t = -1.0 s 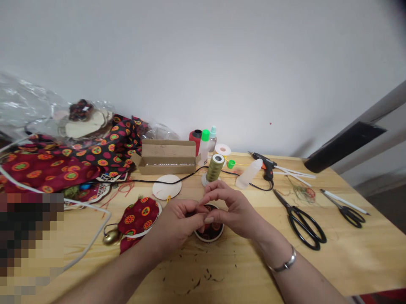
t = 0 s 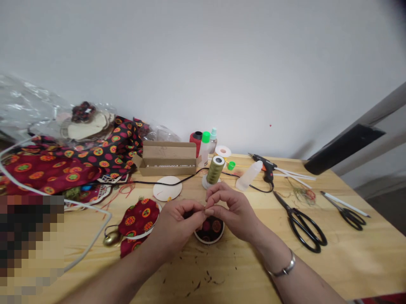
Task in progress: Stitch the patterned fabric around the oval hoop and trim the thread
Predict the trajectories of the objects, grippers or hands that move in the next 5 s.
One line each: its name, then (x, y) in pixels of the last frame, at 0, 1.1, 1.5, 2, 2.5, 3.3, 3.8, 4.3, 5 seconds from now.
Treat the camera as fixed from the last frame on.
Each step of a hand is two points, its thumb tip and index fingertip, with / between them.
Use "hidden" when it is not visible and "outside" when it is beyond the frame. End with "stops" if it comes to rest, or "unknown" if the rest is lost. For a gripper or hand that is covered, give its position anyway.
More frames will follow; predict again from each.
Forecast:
length of olive-green thread: (205, 209) (207, 205) (204, 205) (205, 203) (202, 200) (199, 200) (202, 201) (205, 202) (202, 205)
left hand: (209, 213)/(208, 225) (202, 209)/(212, 210) (199, 211)/(204, 217) (198, 206)/(203, 214) (198, 200)/(198, 208) (199, 201)/(199, 208) (199, 201)/(198, 210) (202, 204)/(204, 213) (201, 204)/(202, 215)
right hand: (205, 210)/(207, 211) (212, 202)/(213, 207) (209, 205)/(211, 212) (209, 199)/(211, 208) (210, 197)/(209, 197) (205, 202)/(203, 202) (212, 198)/(208, 202) (213, 197)/(209, 203) (207, 203)/(204, 196)

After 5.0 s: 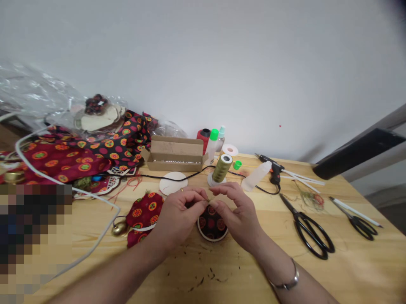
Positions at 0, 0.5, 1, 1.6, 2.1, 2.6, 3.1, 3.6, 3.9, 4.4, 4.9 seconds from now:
left hand: (208, 201)/(209, 212) (207, 201)/(210, 211) (209, 203)/(209, 213) (208, 204)/(209, 214) (206, 205)/(211, 212) (205, 205)/(212, 212) (204, 203)/(209, 211) (203, 203)/(211, 206) (204, 200)/(212, 204) (204, 201)/(213, 204) (206, 201)/(215, 201)
right hand: (214, 200)/(211, 192) (216, 200)/(206, 197) (217, 200)/(209, 202) (216, 201)/(214, 203) (216, 201)/(215, 205) (219, 200)/(217, 207) (220, 205)/(218, 211) (217, 199)/(214, 208) stops

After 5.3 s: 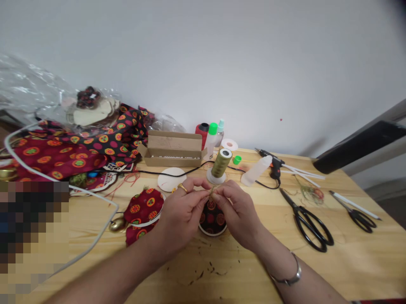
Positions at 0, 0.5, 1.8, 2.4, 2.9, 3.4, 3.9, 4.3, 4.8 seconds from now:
length of olive-green thread: (211, 193) (211, 194) (209, 195) (210, 194) (214, 196) (213, 190) (213, 187) (216, 183) (211, 187)
left hand: (204, 198)/(215, 196) (204, 197)/(214, 200) (203, 194)/(212, 200) (208, 196)/(214, 200) (215, 197)/(214, 204) (213, 192)/(212, 199) (210, 191)/(209, 198) (208, 189)/(207, 197) (207, 187)/(206, 196)
right hand: (216, 193)/(214, 204) (216, 194)/(213, 204) (210, 196)/(210, 204) (212, 193)/(212, 198) (214, 192)/(215, 197) (216, 188)/(215, 196) (223, 184)/(219, 189) (237, 175)/(231, 181) (220, 190)/(218, 194)

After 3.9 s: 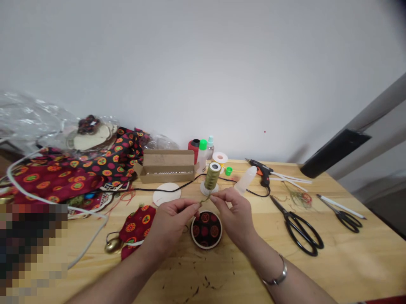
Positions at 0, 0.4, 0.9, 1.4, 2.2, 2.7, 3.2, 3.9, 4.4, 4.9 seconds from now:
length of olive-green thread: (205, 200) (207, 196) (202, 201) (199, 199) (202, 200) (201, 200) (201, 202) (203, 206) (208, 222) (202, 210)
left hand: (201, 205)/(201, 211) (200, 202)/(200, 210) (198, 201)/(198, 210) (197, 204)/(193, 214) (199, 209)/(195, 217) (198, 205)/(194, 215) (198, 205)/(196, 213) (201, 207)/(200, 218) (209, 228)/(208, 241) (203, 208)/(204, 215)
right hand: (214, 197)/(211, 201) (226, 187)/(221, 193) (210, 203)/(209, 207) (217, 196)/(214, 183) (207, 203)/(209, 204) (202, 209)/(205, 209) (205, 210)/(207, 216) (205, 207)/(207, 210) (210, 210)/(211, 216) (210, 211)/(210, 221)

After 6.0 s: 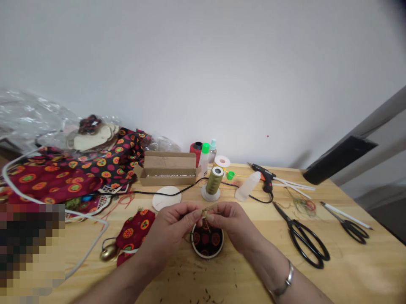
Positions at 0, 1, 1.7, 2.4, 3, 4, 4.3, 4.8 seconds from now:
length of olive-green thread: (204, 215) (215, 230) (203, 222) (203, 217) (208, 237) (204, 227) (206, 222) (203, 213)
left hand: (204, 210)/(202, 221) (209, 229)/(209, 241) (205, 222)/(209, 228) (204, 216)/(204, 222) (213, 237)/(218, 246) (209, 229)/(210, 243) (208, 225)/(210, 237) (201, 213)/(201, 219)
right hand: (204, 218)/(207, 222) (223, 198)/(218, 198) (209, 225)/(202, 229) (209, 220)/(203, 225) (206, 246)/(197, 221) (205, 231)/(208, 229) (208, 220)/(213, 220) (214, 210)/(208, 210)

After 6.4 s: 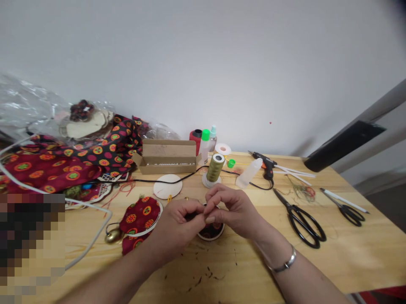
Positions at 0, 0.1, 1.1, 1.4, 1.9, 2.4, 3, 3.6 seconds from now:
length of olive-green thread: (205, 215) (205, 213) (203, 202) (202, 202) (203, 202) (202, 201) (204, 200) (206, 201)
left hand: (212, 217)/(213, 228) (210, 215)/(212, 227) (197, 207)/(202, 215) (197, 206)/(201, 212) (198, 208)/(201, 213) (199, 208)/(200, 212) (200, 203)/(205, 209) (200, 204)/(206, 206)
right hand: (205, 221)/(208, 216) (204, 219)/(207, 214) (210, 203)/(208, 208) (205, 203)/(209, 211) (211, 204)/(207, 213) (208, 209)/(207, 215) (210, 201)/(208, 211) (211, 200)/(210, 210)

